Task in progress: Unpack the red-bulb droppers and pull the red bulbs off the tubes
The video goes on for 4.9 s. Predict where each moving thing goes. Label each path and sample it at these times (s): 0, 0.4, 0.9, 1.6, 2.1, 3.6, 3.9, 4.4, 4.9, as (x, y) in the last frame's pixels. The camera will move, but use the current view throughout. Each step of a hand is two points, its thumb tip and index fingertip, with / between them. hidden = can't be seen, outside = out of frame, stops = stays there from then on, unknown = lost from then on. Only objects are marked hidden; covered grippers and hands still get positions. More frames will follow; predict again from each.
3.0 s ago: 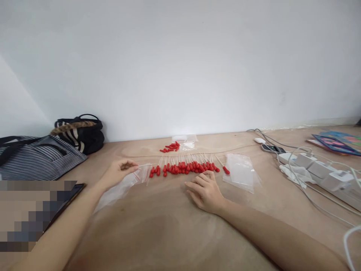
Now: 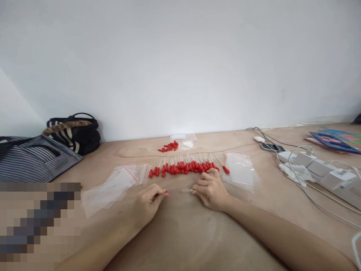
red rubber bulb: (165, 194) (137, 172) stops
clear dropper tube: (189, 191) (188, 183) (190, 182) (193, 174) (225, 162) hidden hidden hidden hidden
red rubber bulb: hidden hidden hidden hidden hidden hidden (158, 172) (159, 174) (174, 195)
clear dropper tube: hidden hidden hidden hidden hidden hidden hidden (165, 164) (186, 194)
left hand: (169, 193)/(166, 199) (145, 170)/(145, 167) (148, 172)/(145, 174) (150, 171)/(144, 172) (172, 179)/(166, 185) (158, 165)/(156, 171) (169, 166)/(162, 175) (167, 173)/(164, 178) (177, 196)/(175, 201)
right hand: (192, 191)/(194, 195) (192, 186)/(192, 187) (193, 186)/(192, 187) (197, 176)/(196, 177) (225, 162)/(224, 164) (227, 153)/(231, 157) (222, 160)/(226, 162) (222, 154)/(225, 158) (187, 198)/(185, 192)

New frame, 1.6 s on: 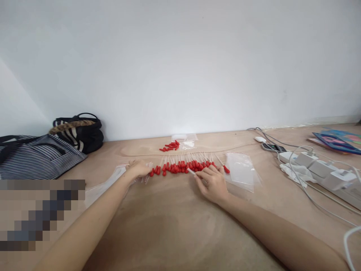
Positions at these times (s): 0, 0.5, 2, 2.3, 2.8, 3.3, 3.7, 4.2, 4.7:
clear dropper tube: (193, 173) (225, 161) hidden hidden hidden hidden hidden hidden hidden
red rubber bulb: hidden hidden hidden (159, 170) (160, 173) (175, 194) (176, 195) (144, 169) (149, 176)
clear dropper tube: hidden hidden hidden hidden (165, 163) (185, 193) (189, 195) (196, 165) (226, 160)
left hand: (151, 169)/(145, 171) (172, 177)/(166, 183) (159, 164)/(157, 170) (170, 165)/(163, 173) (168, 172)/(164, 177) (177, 194)/(175, 199) (176, 196)/(177, 201) (148, 170)/(150, 171) (153, 174)/(154, 174)
right hand: (197, 175)/(196, 176) (225, 161)/(224, 163) (228, 152)/(231, 157) (222, 159)/(226, 162) (222, 153)/(225, 157) (187, 196)/(185, 191) (187, 195)/(191, 198) (201, 169)/(197, 170) (226, 159)/(223, 157)

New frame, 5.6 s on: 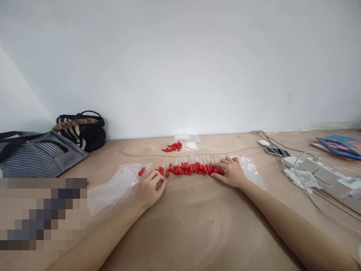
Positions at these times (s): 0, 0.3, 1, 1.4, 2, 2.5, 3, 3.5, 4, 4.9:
red rubber bulb: (222, 172) (214, 173) (179, 189) (184, 193) (175, 188) (149, 170) stops
clear dropper tube: (222, 168) (222, 170) (190, 187) (191, 192) (194, 185) (229, 163) hidden hidden hidden hidden
red rubber bulb: hidden hidden hidden hidden hidden hidden hidden (217, 169) (217, 170) (185, 190)
clear dropper tube: hidden hidden hidden hidden hidden hidden hidden (213, 160) (214, 161) (193, 189)
left hand: (164, 179)/(163, 183) (166, 180)/(167, 182) (182, 190)/(184, 189) (185, 193)/(186, 194) (176, 188)/(177, 189) (150, 169)/(150, 167) (175, 188)/(176, 189) (175, 188)/(175, 191) (175, 188)/(176, 191) (186, 190)/(188, 187)
right hand: (212, 174)/(213, 167) (214, 171)/(212, 169) (194, 193)/(190, 189) (191, 190)/(190, 191) (199, 187)/(195, 185) (228, 160)/(227, 160) (225, 162)/(222, 161) (218, 163)/(215, 165) (218, 165)/(218, 168) (186, 189)/(189, 190)

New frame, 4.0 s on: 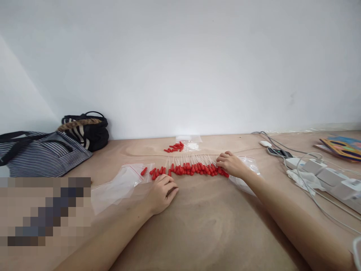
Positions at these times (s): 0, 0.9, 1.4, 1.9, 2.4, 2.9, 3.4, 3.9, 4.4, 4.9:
red rubber bulb: (219, 170) (187, 190) (187, 191) (164, 173) (148, 171) stops
clear dropper tube: (215, 161) (195, 189) (193, 190) (208, 164) (229, 163) hidden hidden hidden hidden hidden
red rubber bulb: hidden hidden hidden hidden hidden (223, 173) (223, 174) (223, 173) (223, 176) (211, 164)
left hand: (177, 188)/(178, 190) (188, 190)/(190, 187) (185, 187)/(184, 194) (166, 171)/(170, 170) (154, 167)/(154, 166) (179, 192)/(181, 194) (180, 193)/(182, 196) (180, 193)/(182, 196) (180, 193)/(182, 196) (180, 188)/(184, 188)
right hand: (220, 165)/(220, 168) (189, 189)/(191, 190) (191, 189)/(194, 193) (208, 163)/(207, 165) (228, 160)/(227, 163) (217, 166)/(222, 169) (221, 175)/(228, 176) (222, 175)/(234, 174) (225, 180)/(231, 181) (210, 166)/(213, 171)

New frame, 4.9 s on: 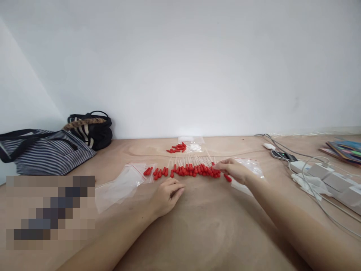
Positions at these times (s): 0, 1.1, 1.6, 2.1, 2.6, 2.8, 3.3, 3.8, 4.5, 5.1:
red rubber bulb: (214, 165) (187, 190) (186, 191) (151, 167) (155, 171) stops
clear dropper tube: (223, 168) (193, 190) (194, 191) (217, 161) (228, 166) hidden hidden hidden hidden hidden
red rubber bulb: (228, 178) (228, 178) (228, 178) (228, 178) (228, 178) (228, 178) (226, 180) (211, 182) (184, 187) (187, 190)
clear dropper tube: hidden (221, 168) (221, 168) (221, 168) (221, 168) (221, 168) (221, 169) (211, 175) (192, 186) (194, 190)
left hand: (182, 188)/(187, 188) (186, 189)/(185, 191) (183, 188)/(181, 195) (153, 167)/(155, 166) (166, 176)/(166, 173) (179, 190)/(181, 190) (179, 190)/(181, 192) (183, 187)/(187, 187) (186, 188)/(187, 186) (187, 190)/(187, 191)
right hand: (213, 167)/(216, 172) (193, 188)/(194, 192) (196, 189)/(196, 195) (216, 160)/(215, 163) (225, 163)/(225, 166) (223, 163)/(225, 166) (225, 174)/(229, 179) unknown

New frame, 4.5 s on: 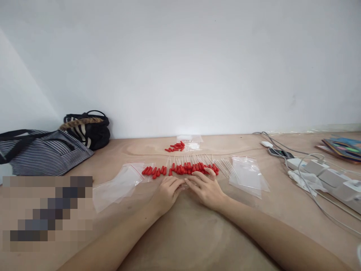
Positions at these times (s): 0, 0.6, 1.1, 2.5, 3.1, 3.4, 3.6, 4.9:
red rubber bulb: (182, 186) (185, 189) (171, 184) (163, 162) (157, 154) (146, 150) (140, 155) (154, 177)
clear dropper tube: (190, 184) (192, 188) (198, 184) hidden hidden hidden hidden hidden
red-bulb dropper: hidden hidden hidden (213, 164) (215, 163) (216, 163) (217, 161) (198, 180)
left hand: (184, 187)/(186, 185) (186, 189)/(185, 190) (175, 182)/(175, 187) (182, 191)/(184, 194) (158, 154)/(160, 153) (148, 152)/(150, 152) (146, 156)/(146, 157) (159, 180)/(158, 176)
right hand: (192, 186)/(185, 182) (192, 186)/(190, 188) (199, 184)/(197, 186) (219, 162)/(210, 162) (216, 162)/(214, 165) (218, 160)/(215, 162) (220, 158)/(216, 160) (198, 183)/(194, 167)

